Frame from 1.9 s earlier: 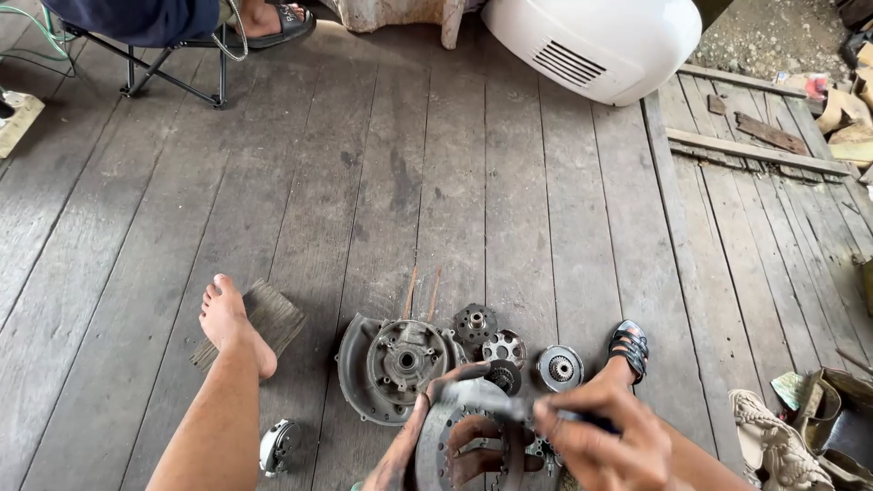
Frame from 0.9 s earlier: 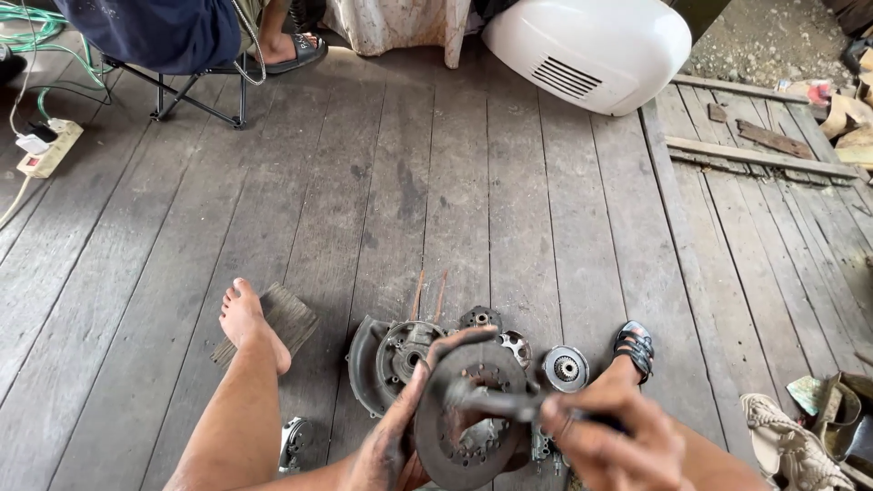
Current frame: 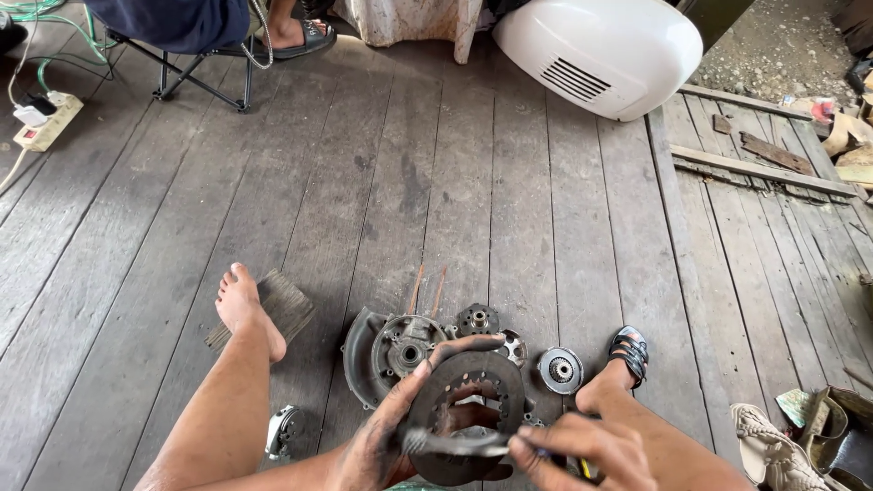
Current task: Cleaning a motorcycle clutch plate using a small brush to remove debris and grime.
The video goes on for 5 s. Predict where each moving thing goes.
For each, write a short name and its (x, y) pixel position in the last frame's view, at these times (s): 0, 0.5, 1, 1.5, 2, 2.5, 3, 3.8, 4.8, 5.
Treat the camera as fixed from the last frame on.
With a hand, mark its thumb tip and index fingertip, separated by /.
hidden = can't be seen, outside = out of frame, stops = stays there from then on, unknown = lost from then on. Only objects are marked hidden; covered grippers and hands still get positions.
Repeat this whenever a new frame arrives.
dark ring-shaped clutch plate: (468, 417) (458, 421) (455, 419) (459, 418) (461, 422) (458, 424) (456, 419) (454, 405) stops
small toothbrush with dark handle: (502, 445) (544, 393) (513, 428) (502, 447) (531, 400) (534, 416) (494, 461) (510, 430) (505, 420) (522, 382)
left hand: (427, 359)/(496, 340) (418, 356)/(490, 336) (414, 365)/(486, 344) (411, 357)/(490, 348) (416, 363)/(491, 345) (417, 360)/(489, 344) (409, 387)/(487, 347) (419, 352)/(487, 334) (380, 366)/(441, 335) (382, 372)/(434, 334)
right hand: (517, 440)/(522, 446) (551, 410)/(552, 417) (528, 432)/(536, 437) (520, 441)/(523, 449) (544, 417)/(545, 421) (551, 424)/(554, 425) (512, 455)/(516, 457) (529, 432)/(527, 438) (526, 423)/(521, 426) (535, 399)/(533, 402)

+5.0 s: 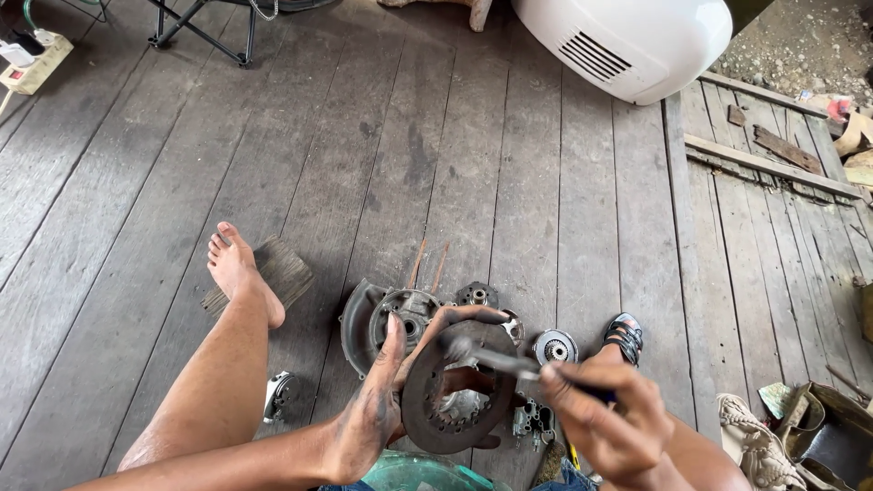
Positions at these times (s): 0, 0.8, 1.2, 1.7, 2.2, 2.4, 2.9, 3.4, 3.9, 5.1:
dark ring-shaped clutch plate: (460, 387) (459, 379) (458, 372) (452, 364) (454, 357) (450, 359) (445, 356) (448, 351) (449, 358) (459, 367)
small toothbrush with dark handle: (531, 371) (537, 354) (534, 347) (517, 368) (494, 394) (524, 348) (494, 385) (514, 366) (530, 343) (522, 361)
left hand: (394, 351)/(445, 316) (381, 311)/(479, 305) (382, 297)/(475, 293) (377, 295)/(484, 291) (374, 295)/(484, 290) (369, 305)/(478, 286) (364, 322)/(471, 286) (366, 315)/(474, 281) (367, 292)/(478, 291) (377, 304)/(489, 296)
right hand: (542, 388)/(541, 391) (544, 372)/(545, 374) (540, 368)/(540, 367) (526, 382)/(526, 376) (514, 401)/(509, 396) (533, 368)/(532, 358) (513, 391)/(506, 390) (527, 384)/(526, 381) (520, 387)/(522, 387) (530, 375)/(526, 378)

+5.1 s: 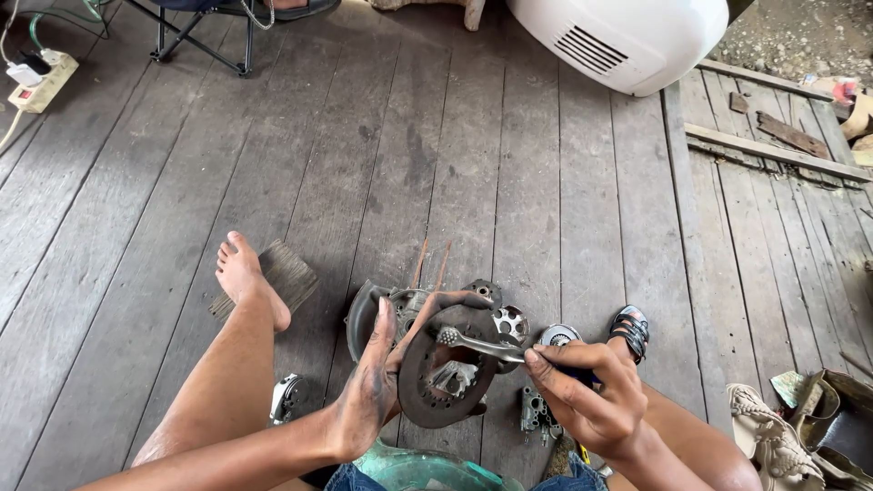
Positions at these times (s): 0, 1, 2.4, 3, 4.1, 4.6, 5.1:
small toothbrush with dark handle: (518, 356) (480, 402) (488, 375) (500, 355) (486, 366) (509, 338) (504, 343)
left hand: (363, 307)/(478, 293) (378, 293)/(446, 295) (381, 288)/(461, 302) (383, 286)/(458, 307) (387, 288)/(456, 304) (383, 286)/(454, 304) (381, 286)/(449, 304)
right hand: (527, 370)/(523, 373) (505, 401)/(494, 403) (515, 382)/(503, 379) (536, 367)/(508, 351) (516, 367)/(499, 362) (524, 351)/(514, 337) (518, 357)/(512, 341)

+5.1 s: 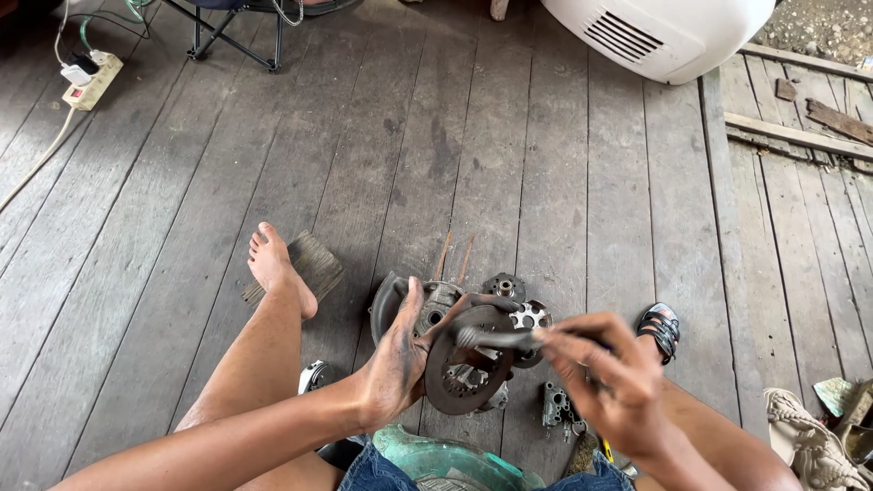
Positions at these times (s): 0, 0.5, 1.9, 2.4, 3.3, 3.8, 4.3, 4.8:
small toothbrush with dark handle: (532, 340) (503, 370) (540, 328) (541, 331) (506, 386) (522, 357) (547, 322) (534, 341)
left hand: (409, 279)/(476, 298) (410, 278)/(484, 294) (403, 269)/(485, 293) (401, 271)/(483, 295) (413, 274)/(496, 294) (410, 275)/(493, 295) (413, 274)/(487, 297) (410, 267)/(495, 289)
right hand: (546, 355)/(540, 338) (533, 371)/(521, 362) (556, 345)/(548, 331) (559, 350)/(550, 332) (538, 381)/(526, 377) (545, 366)/(536, 353) (558, 342)/(557, 326) (549, 347)/(545, 337)

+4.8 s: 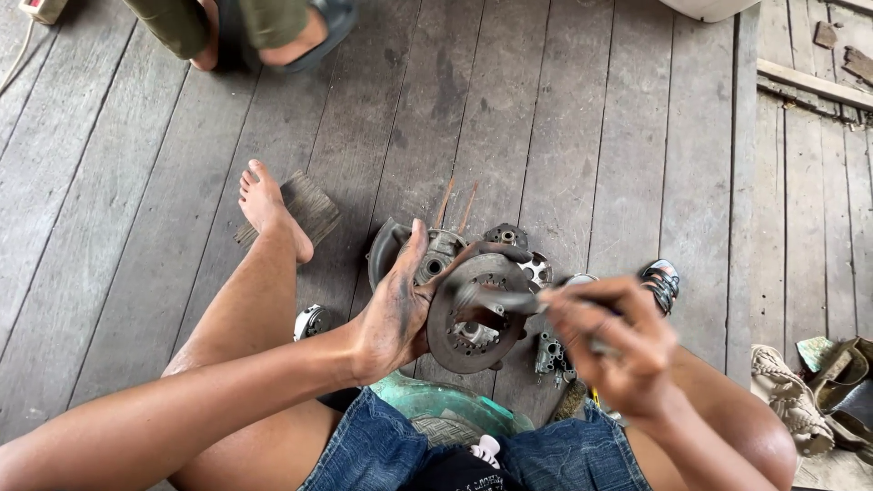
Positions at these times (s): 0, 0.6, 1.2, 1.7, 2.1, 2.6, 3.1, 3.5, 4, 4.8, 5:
dark ring-shaped clutch plate: (479, 314) (471, 300) stops
small toothbrush with dark handle: (537, 303) (521, 304) (518, 310) (508, 319) (512, 318) (551, 284) (542, 286) (532, 296) (517, 316) (520, 311) (536, 297)
left hand: (411, 220)/(501, 247) (404, 215)/(485, 243) (403, 213)/(486, 238) (404, 212)/(486, 236) (408, 211)/(485, 241) (406, 212)/(490, 236) (405, 211)/(488, 236) (402, 209)/(480, 234) (401, 207)/(482, 233) stops
right hand: (552, 309)/(550, 300) (540, 313)/(534, 300) (539, 315)/(535, 302) (538, 322)/(528, 318) (540, 321)/(530, 314) (565, 297)/(564, 287) (560, 299)/(560, 289) (553, 305)/(551, 296) (540, 319)/(535, 312) (546, 314)/(538, 310) (553, 304)/(548, 297)

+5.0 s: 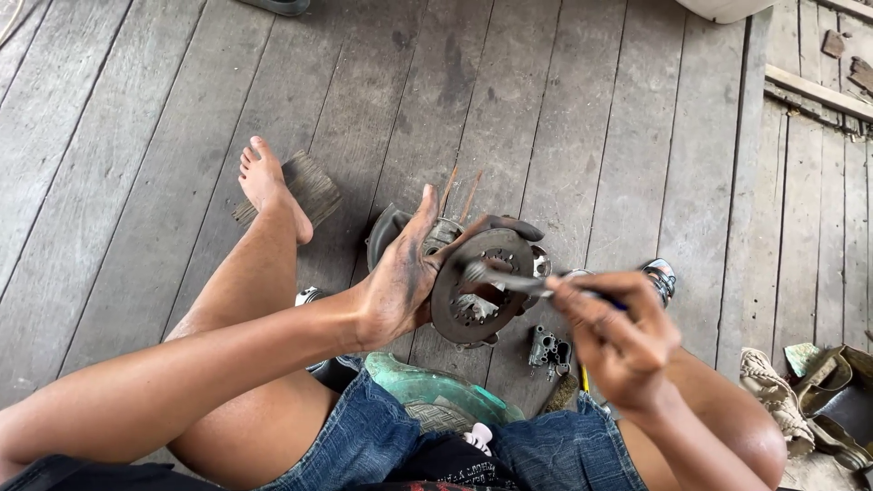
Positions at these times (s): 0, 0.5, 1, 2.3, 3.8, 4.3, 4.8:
small toothbrush with dark handle: (543, 286) (510, 322) (538, 290) (572, 264) (537, 312) (573, 271) (567, 277)
left hand: (421, 188)/(497, 220) (426, 187)/(489, 211) (427, 185)/(501, 219) (424, 182)/(477, 183) (432, 187)/(490, 184) (414, 182)/(462, 169) (406, 176)/(478, 179)
right hand: (560, 295)/(556, 287) (543, 314)/(532, 313) (555, 298)/(553, 291) (577, 281)/(580, 267) (554, 317)/(553, 309) (579, 286)/(583, 277) (573, 297)/(582, 281)

